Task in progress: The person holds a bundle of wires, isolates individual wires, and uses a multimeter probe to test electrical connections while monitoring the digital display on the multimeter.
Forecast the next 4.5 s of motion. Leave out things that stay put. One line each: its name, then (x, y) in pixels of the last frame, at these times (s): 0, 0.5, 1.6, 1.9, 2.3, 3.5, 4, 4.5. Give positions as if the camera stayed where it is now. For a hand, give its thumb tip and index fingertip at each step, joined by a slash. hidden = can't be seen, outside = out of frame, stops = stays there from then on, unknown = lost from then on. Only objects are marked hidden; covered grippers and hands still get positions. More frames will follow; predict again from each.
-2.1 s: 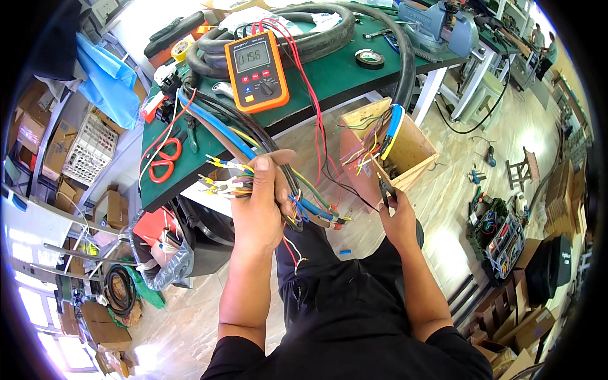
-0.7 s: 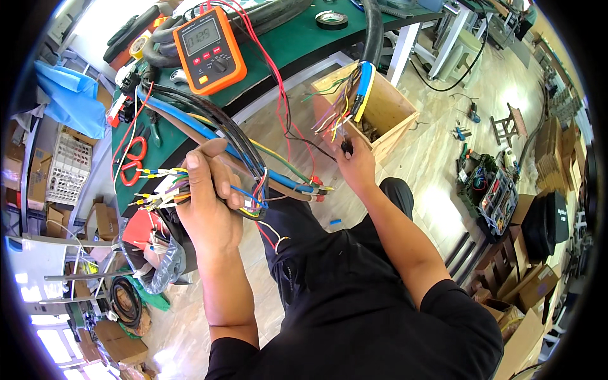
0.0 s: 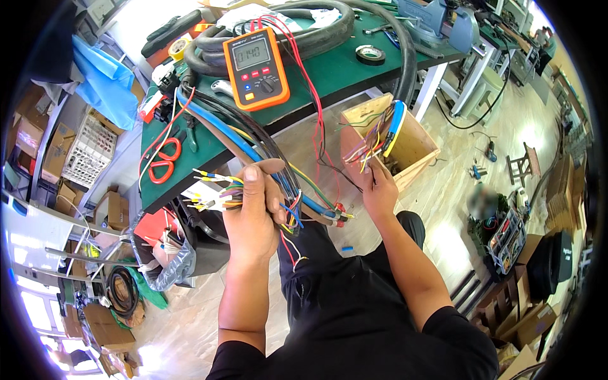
right hand: (368, 170)/(370, 162) (369, 169)/(370, 164) (367, 169)/(368, 166) (366, 169)/(368, 167) (366, 169)/(368, 167) (366, 169)/(367, 164) (366, 169)/(368, 163) (345, 207)/(356, 188)

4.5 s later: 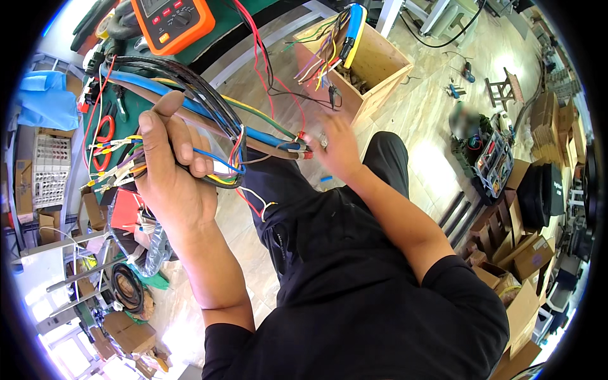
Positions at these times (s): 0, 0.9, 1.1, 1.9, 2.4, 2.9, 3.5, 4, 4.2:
bundle of multicolored wires with yellow ferrules: (135, 160) (135, 177) (139, 191) (118, 209) (198, 274) (302, 279) (336, 277) (331, 273) (334, 268)
red alligator clip probe: (303, 137) (349, 154) (344, 158) (364, 152) (325, 157) (234, 172) (338, 220) (332, 215) (337, 208)
left hand: (139, 117)/(182, 96) (142, 139)/(184, 118) (142, 153)/(186, 130) (111, 176)/(149, 139) (216, 236)/(243, 209) (332, 237)/(334, 220) (349, 236)/(362, 213) (343, 230)/(355, 204) (344, 229)/(358, 201)
right hand: (310, 135)/(318, 112) (331, 162)/(331, 158) (331, 166)/(333, 162) (343, 162)/(344, 171) (298, 170)/(282, 159) (233, 190)/(221, 181) (306, 229)/(286, 190) (301, 223)/(284, 188) (296, 220)/(281, 190)

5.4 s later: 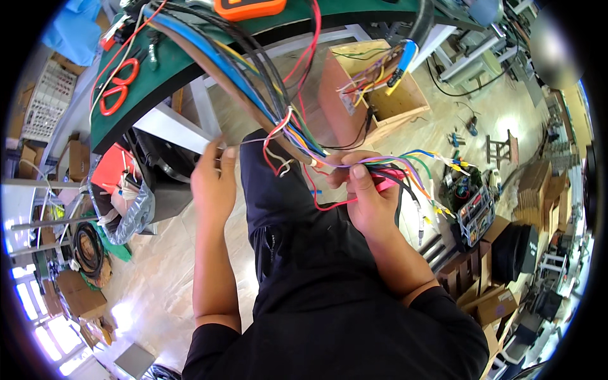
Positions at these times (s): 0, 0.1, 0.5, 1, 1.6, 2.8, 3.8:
bundle of multicolored wires with yellow ferrules: (394, 168) (398, 170) (392, 169) (370, 160) (378, 148) (225, 3) (356, 153)
red alligator clip probe: (385, 184) (385, 185) (382, 177) (385, 175) (401, 167) (309, 243) (394, 135)
left hand: (230, 148)/(222, 140) (232, 153)/(204, 129) (369, 191)/(386, 146) (366, 155)/(368, 158) (381, 149)/(356, 166) (225, 14)/(268, 47) (348, 172)/(340, 178)
right hand: (355, 168)/(344, 158) (354, 170)/(343, 160) (348, 176)/(335, 169) (351, 168)/(343, 164) (370, 161)/(357, 158) (316, 242)/(305, 229) (364, 141)/(359, 142)

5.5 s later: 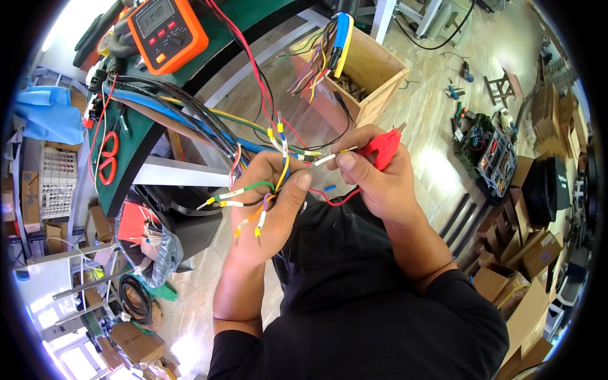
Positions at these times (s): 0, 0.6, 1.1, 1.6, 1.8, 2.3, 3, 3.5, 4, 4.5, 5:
bundle of multicolored wires with yellow ferrules: (273, 190) (272, 189) (266, 195) (252, 227) (249, 222) (255, 196) (272, 121) (276, 115) (275, 106) (278, 110) (282, 102)
black alligator clip probe: (340, 100) (340, 100) (340, 100) (340, 100) (337, 104) (346, 116) (344, 132) (362, 134) (375, 137) (369, 144) (368, 145)
red alligator clip probe: (384, 147) (353, 163) (339, 175) (314, 201) (308, 196) (297, 184) (309, 140) (309, 136) (310, 128) stops
left hand: (306, 174)/(301, 170) (309, 167)/(308, 162) (304, 173)/(305, 161) (290, 207)/(293, 197) (285, 199)/(290, 195) (285, 173)/(295, 172) (288, 113)/(296, 110) (290, 107)/(297, 108) (290, 100)/(295, 98) (292, 105)/(299, 107) (300, 98)/(300, 102)
right hand: (341, 155)/(337, 147) (326, 188)/(329, 167) (319, 203)/(323, 176) (350, 151)/(343, 146) (339, 117)/(354, 99) (342, 130)/(350, 120) (348, 149)/(353, 140) (362, 152)/(364, 145) (373, 154)/(374, 149) (370, 161)/(371, 155) (368, 161)/(369, 156)

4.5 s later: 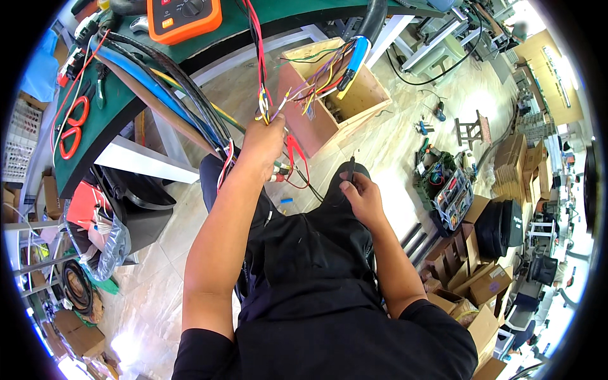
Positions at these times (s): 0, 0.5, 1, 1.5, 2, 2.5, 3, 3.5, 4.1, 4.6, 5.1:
bundle of multicolored wires with yellow ferrules: (266, 116) (271, 108) (279, 107) (285, 105) (269, 104) (254, 90) (253, 98) (264, 109) (264, 106) (265, 107) (268, 98)
black alligator clip probe: (351, 169) (349, 169) (349, 171) (352, 173) (349, 175) (351, 175) (351, 103) (346, 68) (337, 71) (367, 70) (347, 75)
red alligator clip probe: (294, 147) (294, 144) (296, 144) (299, 142) (293, 142) (285, 122) (294, 118) (297, 125) (297, 125) (298, 130) (297, 121)
left hand: (282, 114)/(287, 117) (290, 108)/(288, 111) (300, 104)/(296, 110) (300, 107)/(297, 117) (288, 98)/(286, 107) (271, 82)/(273, 92) (284, 87)/(281, 100) (291, 100)/(291, 107) (293, 101)/(289, 109) (298, 98)/(298, 100) (296, 88)/(297, 95)
right hand: (344, 184)/(344, 178) (342, 184)/(343, 179) (342, 186)/(342, 179) (343, 188)/(344, 182) (339, 188)/(340, 183) (339, 189)/(340, 184) (324, 129)/(313, 118) (328, 89)/(312, 88) (320, 94)/(308, 86) (352, 90)/(330, 82) (326, 98)/(307, 87)

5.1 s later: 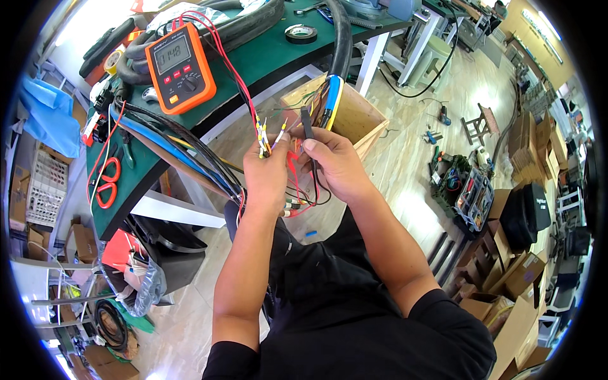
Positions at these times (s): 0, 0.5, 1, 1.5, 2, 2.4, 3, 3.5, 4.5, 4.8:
bundle of multicolored wires with yellow ferrules: (265, 148) (254, 140) (257, 142) (259, 135) (261, 138) (262, 138) (261, 138) (243, 154) (198, 122) (194, 133)
black alligator clip probe: (307, 124) (305, 147) (310, 147) (312, 146) (312, 156) stops
red alligator clip probe: (292, 162) (281, 161) (286, 152) (292, 157) (295, 159) (296, 160) (295, 160) (283, 173) (240, 158) (243, 158)
left hand: (285, 136)/(288, 141) (265, 126)/(266, 129) (272, 124)/(273, 123) (282, 127)/(284, 120) (285, 127)/(293, 127) (287, 130)/(292, 129) (288, 131)/(293, 128) (257, 142)/(261, 133) (197, 129)/(176, 100) (197, 126)/(195, 110)
right hand: (307, 140)/(294, 134) (313, 161)/(299, 163) (319, 160)/(313, 179) (322, 159)/(315, 177) (325, 166)/(321, 187) (322, 164)/(317, 184) (321, 163)/(312, 182) (325, 165)/(314, 184) (321, 162)/(307, 169) (323, 159)/(311, 169)

